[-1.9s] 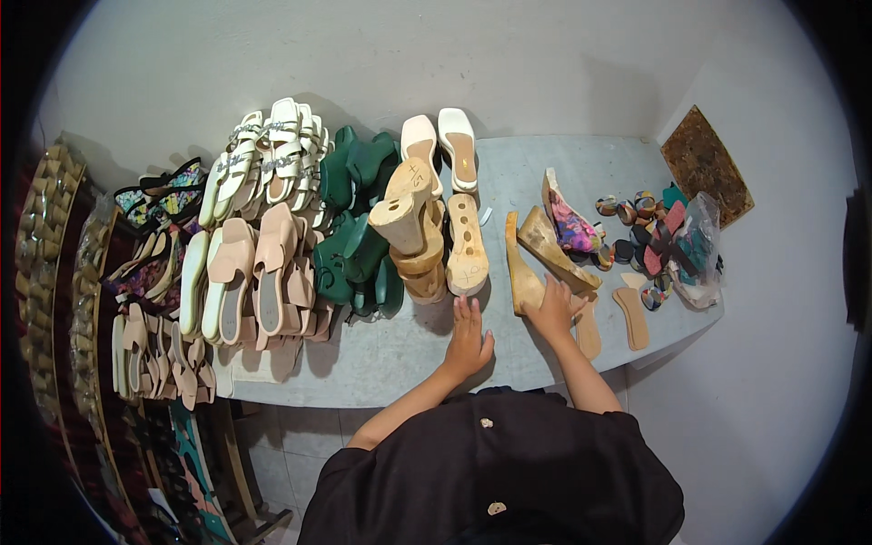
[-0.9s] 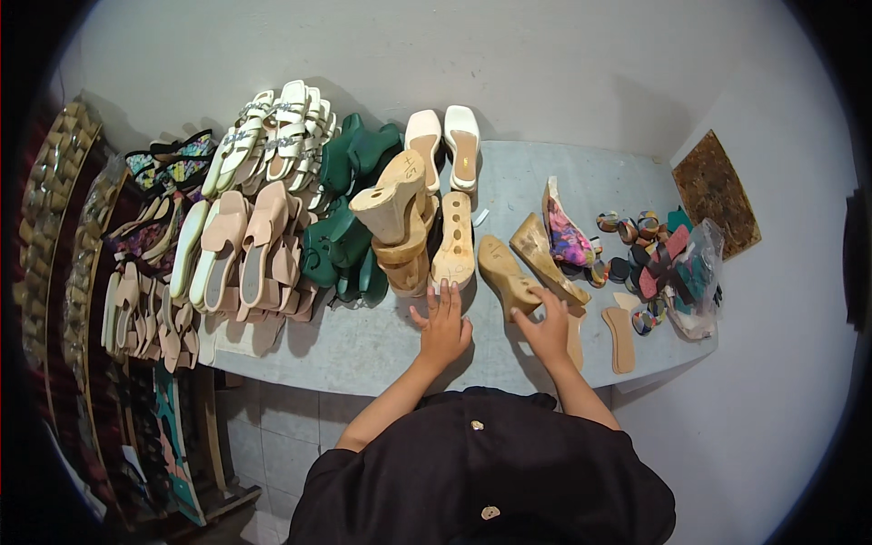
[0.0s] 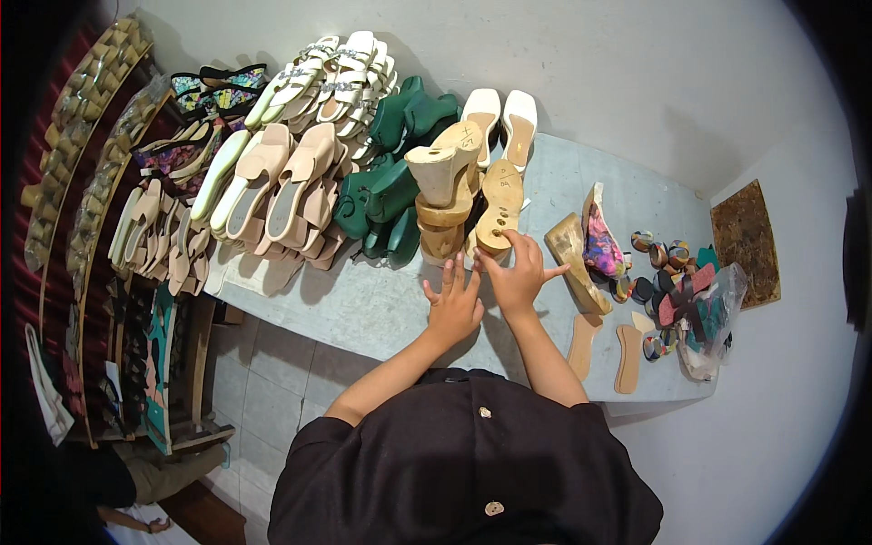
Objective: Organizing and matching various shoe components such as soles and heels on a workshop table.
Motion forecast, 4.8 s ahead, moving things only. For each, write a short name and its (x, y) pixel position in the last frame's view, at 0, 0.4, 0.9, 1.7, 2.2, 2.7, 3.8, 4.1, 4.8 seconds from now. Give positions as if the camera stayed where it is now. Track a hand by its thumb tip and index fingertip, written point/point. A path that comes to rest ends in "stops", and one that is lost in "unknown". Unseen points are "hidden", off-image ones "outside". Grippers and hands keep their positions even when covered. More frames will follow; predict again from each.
tall wooden wedge sole: (575, 262) (575, 262) (574, 255) (599, 293) (546, 221) (598, 266) (505, 185) stops
left hand: (478, 302)/(477, 265) (478, 303)/(476, 267) (483, 312)/(481, 276) (541, 333)/(540, 274) (527, 291)/(494, 250) (528, 227)/(543, 211) (493, 286)/(471, 244) (495, 288)/(470, 244) (497, 276)/(490, 247)
right hand: (481, 255)/(505, 234) (481, 258)/(502, 233) (571, 295)/(593, 271) (632, 323)/(632, 313) (509, 321)/(561, 260) (628, 355)/(658, 316) (483, 239)/(487, 215) (480, 244)/(488, 214) (596, 256)/(618, 254)

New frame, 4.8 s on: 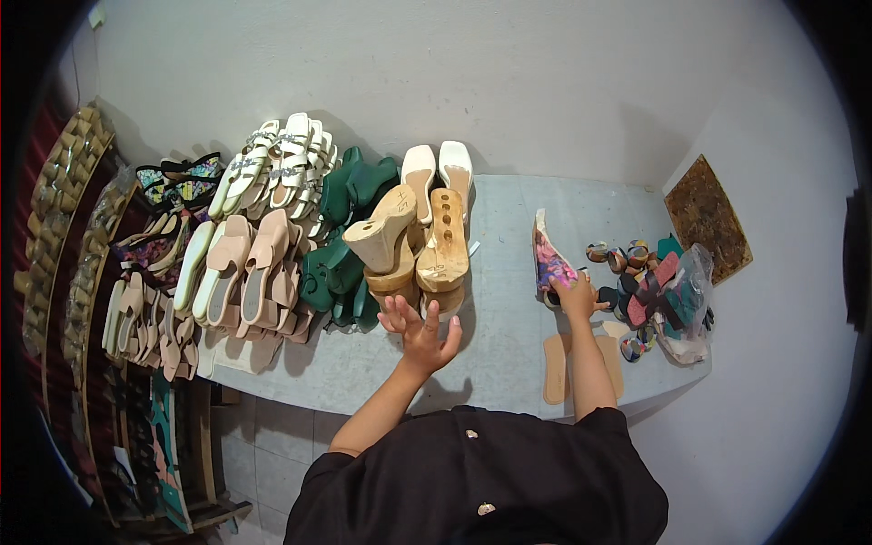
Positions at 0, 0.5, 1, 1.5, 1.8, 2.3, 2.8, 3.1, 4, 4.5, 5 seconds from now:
pink floral wedge sole: (552, 264) (565, 261) (521, 278) (455, 215) (459, 206) (476, 243) (487, 261) (490, 231) (450, 219) stops
left hand: (456, 322)/(438, 300) (462, 314)/(428, 275) (504, 353)/(478, 298) (478, 286)/(438, 259) (457, 301)/(424, 269) (496, 285)/(429, 227) (427, 188)/(442, 170) (411, 231)/(387, 206) (447, 298)/(430, 284) (449, 299)/(431, 281) (446, 324)/(420, 303)
right hand: (557, 280)/(579, 273) (595, 304)/(602, 288) (583, 298)/(603, 264) (471, 295)/(456, 273) (491, 276)/(475, 257) (485, 316)/(485, 260) (527, 393)/(521, 313) (518, 303)/(537, 251) (446, 264)/(470, 229) (444, 271)/(476, 220) (461, 292)/(494, 243)

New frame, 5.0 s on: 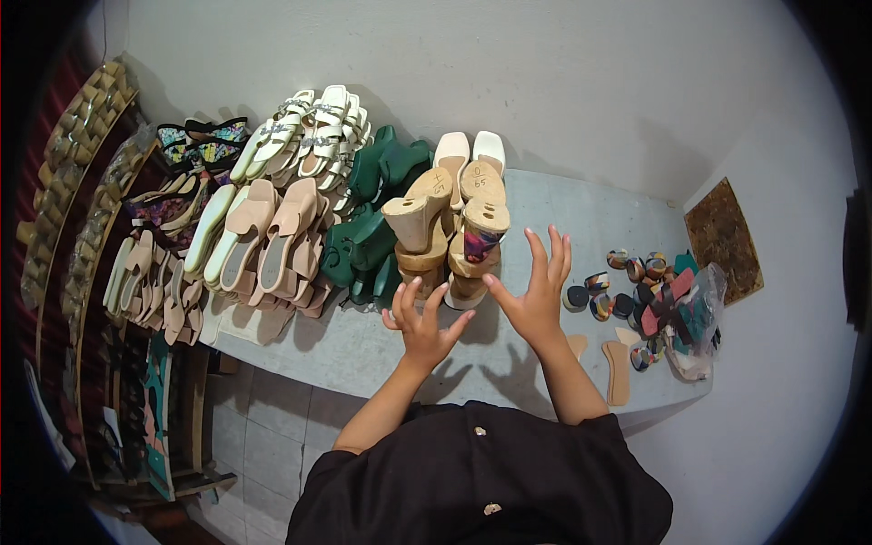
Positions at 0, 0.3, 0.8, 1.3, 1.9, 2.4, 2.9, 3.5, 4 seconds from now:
tan insole: (576, 349) (576, 349) (575, 373) (560, 371) stops
multicolored block heel: (642, 357) (642, 357) (642, 357) (642, 357) (638, 358) (635, 358) (621, 342) (600, 341) (590, 333)
multicolored block heel: (576, 297) (576, 297) (576, 297) (576, 297) (576, 297) (576, 297) (572, 299) (555, 323) (534, 328)
left hand: (468, 314)/(446, 290) (447, 360)/(433, 340) (476, 397)/(478, 392) (506, 419)/(508, 396) (585, 357)/(581, 332) (583, 350)/(580, 324) (563, 320)/(558, 283) (553, 318)/(538, 327) (518, 325)/(519, 312)
right hand: (491, 282)/(530, 237) (515, 348)/(529, 328) (564, 404)/(570, 400) (594, 407)/(607, 396) (631, 367)/(648, 344) (628, 371)/(640, 353) (614, 351)/(626, 333) (595, 352)/(603, 331) (584, 343)/(596, 317)

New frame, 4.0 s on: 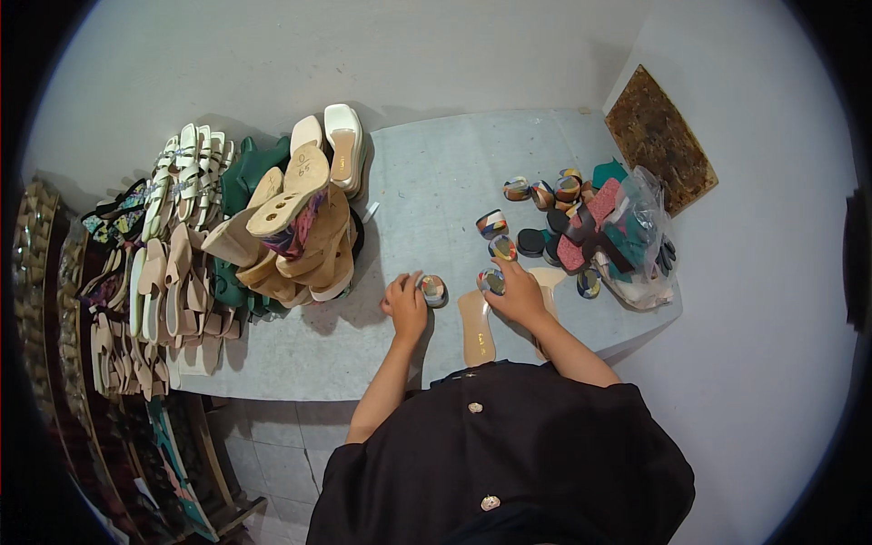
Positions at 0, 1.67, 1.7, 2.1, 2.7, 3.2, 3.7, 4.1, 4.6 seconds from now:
multicolored block heel: (490, 282) (443, 262) (442, 257) (433, 189) (415, 144) (411, 135) stops
multicolored block heel: (432, 290) (419, 264) (418, 260) (410, 195) (396, 145) (391, 137) stops
left hand: (417, 290)/(416, 276) (428, 285)/(410, 259) (428, 282)/(410, 256) (422, 219)/(403, 197) (405, 167)/(388, 150) (406, 160)/(382, 146) (495, 239)/(474, 212) (504, 268)/(484, 236) (513, 276)/(494, 237)
right hand: (489, 294)/(497, 261) (446, 282)/(455, 256) (445, 277)/(454, 252) (437, 210)/(448, 190) (416, 162)/(427, 147) (414, 159)/(426, 138) (493, 217)/(493, 205) (555, 270)/(555, 260) (537, 271)/(540, 250)

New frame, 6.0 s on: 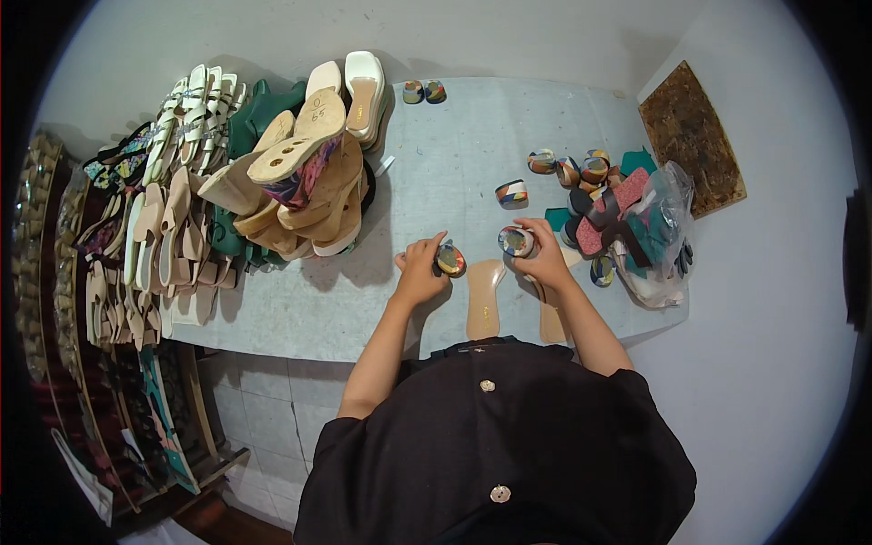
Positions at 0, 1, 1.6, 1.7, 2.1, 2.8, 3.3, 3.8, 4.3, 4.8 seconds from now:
multicolored block heel with red patch: (450, 259) (439, 266) (438, 265) (439, 260) (441, 228) (431, 152) (417, 94) (409, 86) stops
multicolored block heel: (515, 241) (467, 257) (466, 260) (467, 254) (477, 223) (461, 147) (442, 93) (433, 81) stops
left hand: (447, 281)/(444, 239) (450, 294)/(420, 274) (446, 293)/(431, 257) (447, 288)/(432, 251) (449, 265)/(430, 220) (446, 190)/(420, 161) (428, 122)/(406, 105) (416, 105)/(404, 94) (420, 112)/(397, 93) (432, 133)/(405, 116)
right hand: (515, 260)/(516, 225) (461, 279)/(473, 246) (468, 283)/(474, 247) (469, 279)/(477, 242) (475, 255)/(492, 210) (459, 182)/(473, 148) (439, 119)/(454, 96) (428, 103)/(441, 85) (429, 112)/(452, 92) (438, 126)/(463, 100)

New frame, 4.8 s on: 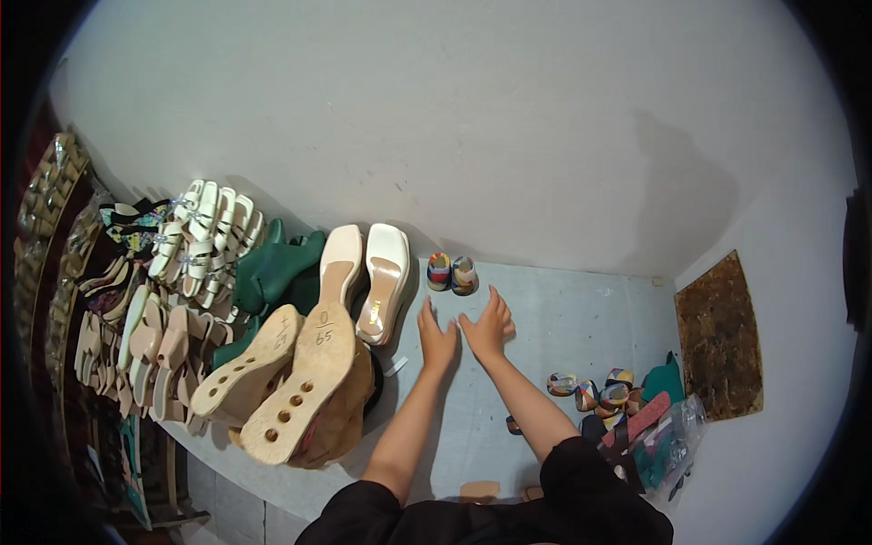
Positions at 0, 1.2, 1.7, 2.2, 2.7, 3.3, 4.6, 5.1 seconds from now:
multicolored block heel with white patch: (514, 424) (522, 414) (480, 460) (454, 468) (456, 467) (431, 482) (455, 480) (477, 451)
multicolored block heel with blue and yellow patches: hidden (597, 482) (592, 488) (509, 475) (492, 464) (443, 459) (426, 461) (432, 439)
left hand: (453, 324)/(427, 300) (513, 413)/(512, 384) (477, 445)/(465, 440) (450, 454)/(443, 444) (450, 472)/(452, 437) (452, 483)/(409, 462) (438, 472)/(415, 445) (445, 448)/(420, 428)
right hand: (462, 317)/(493, 291) (585, 489)/(601, 477) (576, 493)/(600, 485) (509, 484)/(521, 467) (491, 474)/(506, 449) (455, 462)/(452, 440) (453, 482)/(463, 460) (472, 454)/(485, 435)

